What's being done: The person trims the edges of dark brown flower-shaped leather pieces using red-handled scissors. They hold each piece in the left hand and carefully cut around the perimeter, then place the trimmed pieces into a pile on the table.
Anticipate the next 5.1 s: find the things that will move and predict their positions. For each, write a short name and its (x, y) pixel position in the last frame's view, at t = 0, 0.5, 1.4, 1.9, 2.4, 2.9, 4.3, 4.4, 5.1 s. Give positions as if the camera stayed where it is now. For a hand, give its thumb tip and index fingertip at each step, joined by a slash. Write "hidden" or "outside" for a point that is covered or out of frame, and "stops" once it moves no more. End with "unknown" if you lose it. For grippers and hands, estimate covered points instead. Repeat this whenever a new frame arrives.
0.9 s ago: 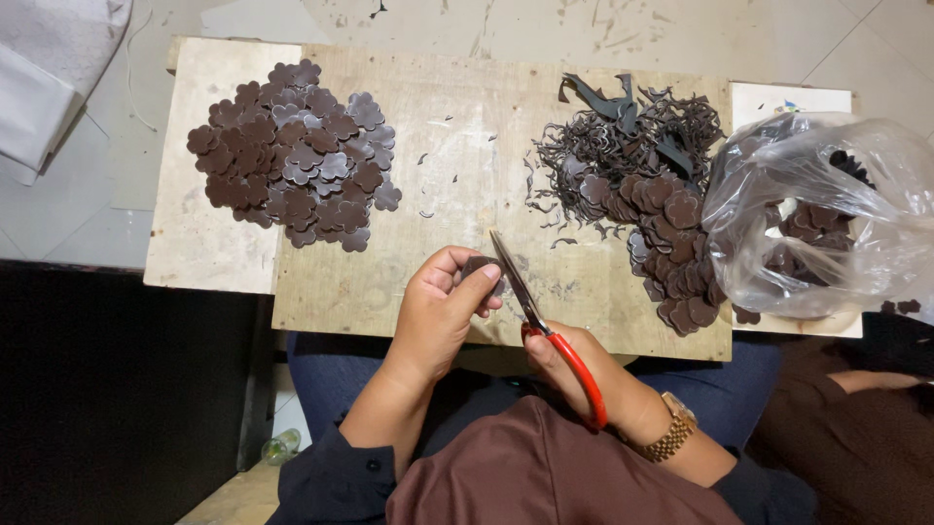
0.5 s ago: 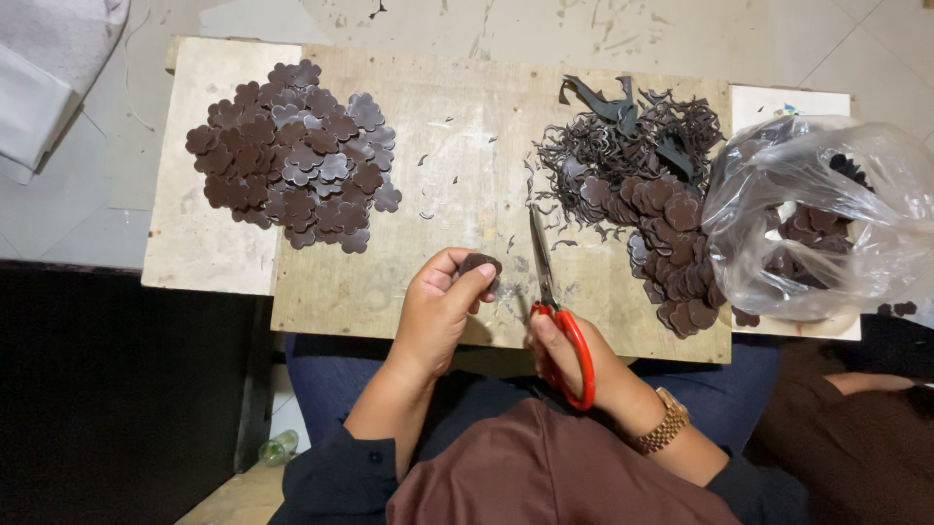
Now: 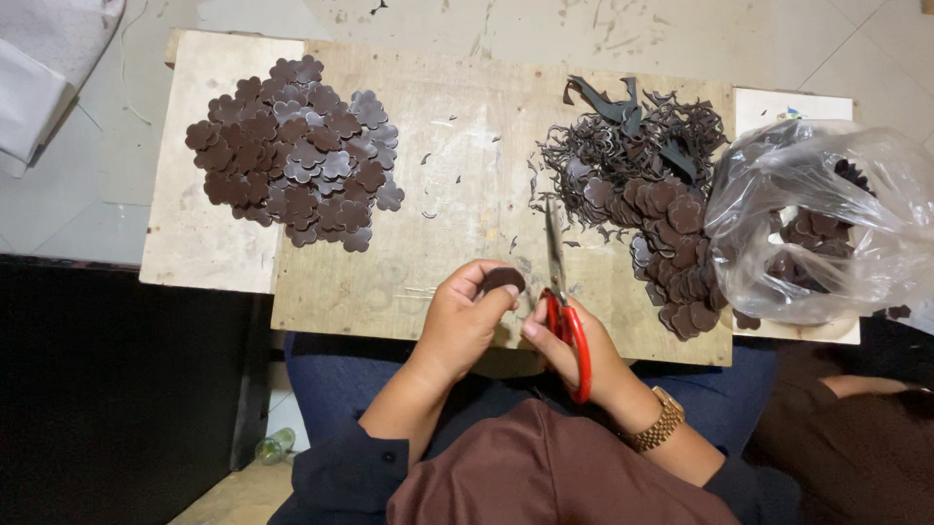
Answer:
red-handled scissors: (563, 303) (582, 297) (564, 307) (544, 329) (541, 328) (540, 329) (542, 332) stops
dark brown leather flower piece: (504, 283) (529, 292) (511, 273) (504, 263) (501, 264) stops
left hand: (513, 288)/(518, 280) (535, 302)/(535, 286) (510, 279)/(512, 265) (504, 272)/(497, 248) (503, 273)/(494, 249) (505, 275)/(493, 252) (504, 280)/(497, 264) stops
right hand: (527, 326)/(536, 324) (539, 322)/(550, 319) (528, 337)/(535, 327) (528, 359)/(515, 347) (533, 343)/(520, 347) (537, 344)/(520, 349) (544, 353)/(527, 358) (547, 357)/(526, 358) (546, 347)/(537, 360)

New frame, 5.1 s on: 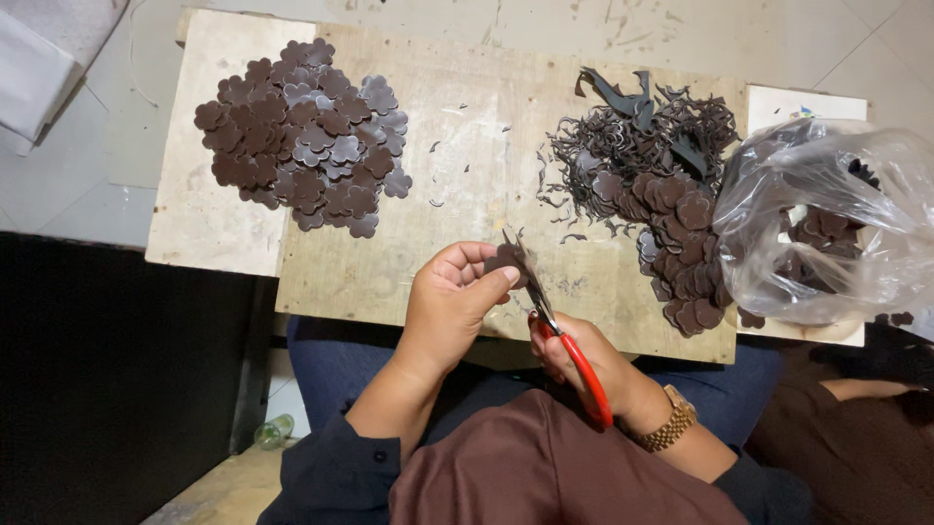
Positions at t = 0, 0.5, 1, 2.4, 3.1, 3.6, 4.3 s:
left hand: (508, 273)/(504, 258) (507, 276)/(500, 263) (512, 279)/(501, 255) (501, 278)/(484, 247) (507, 278)/(499, 267) (511, 284)/(506, 276) (505, 282)/(508, 279)

